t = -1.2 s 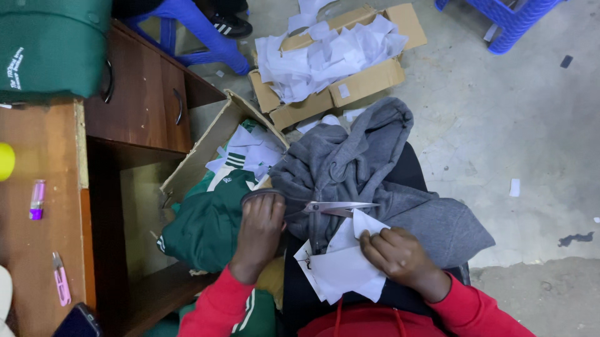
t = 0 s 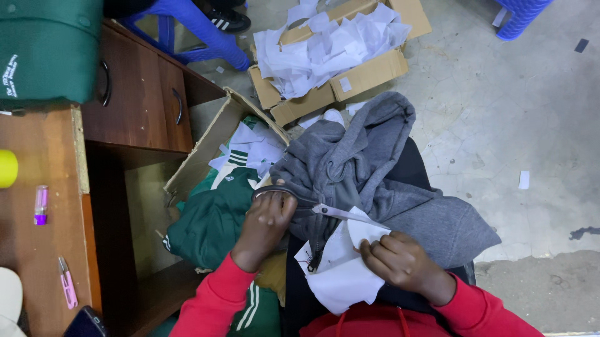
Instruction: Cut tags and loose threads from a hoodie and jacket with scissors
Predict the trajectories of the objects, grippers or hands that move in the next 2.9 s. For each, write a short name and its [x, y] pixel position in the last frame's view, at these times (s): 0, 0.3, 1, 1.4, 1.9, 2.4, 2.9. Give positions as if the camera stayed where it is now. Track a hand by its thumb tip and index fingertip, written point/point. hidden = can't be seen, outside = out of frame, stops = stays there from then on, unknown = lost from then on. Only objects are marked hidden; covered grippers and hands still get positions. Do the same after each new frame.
large black-handled scissors: [317, 208] [296, 217] [327, 258] [314, 237] [311, 242] [313, 239] [334, 256]
white backing sheets: [349, 264] [373, 262] [373, 253] [372, 242] [360, 239] [350, 245] [351, 195]
left hand: [281, 204]/[287, 207] [270, 241]/[269, 220] [343, 297]/[332, 281] [339, 272]/[325, 258] [336, 277]/[322, 267] [337, 275]/[324, 264] [346, 290]/[339, 272]
right hand: [363, 249]/[368, 256] [398, 243]/[398, 234] [402, 253]/[389, 244] [393, 230]/[398, 223] [393, 236]/[362, 208] [366, 240]/[367, 232] [366, 193]/[373, 198]

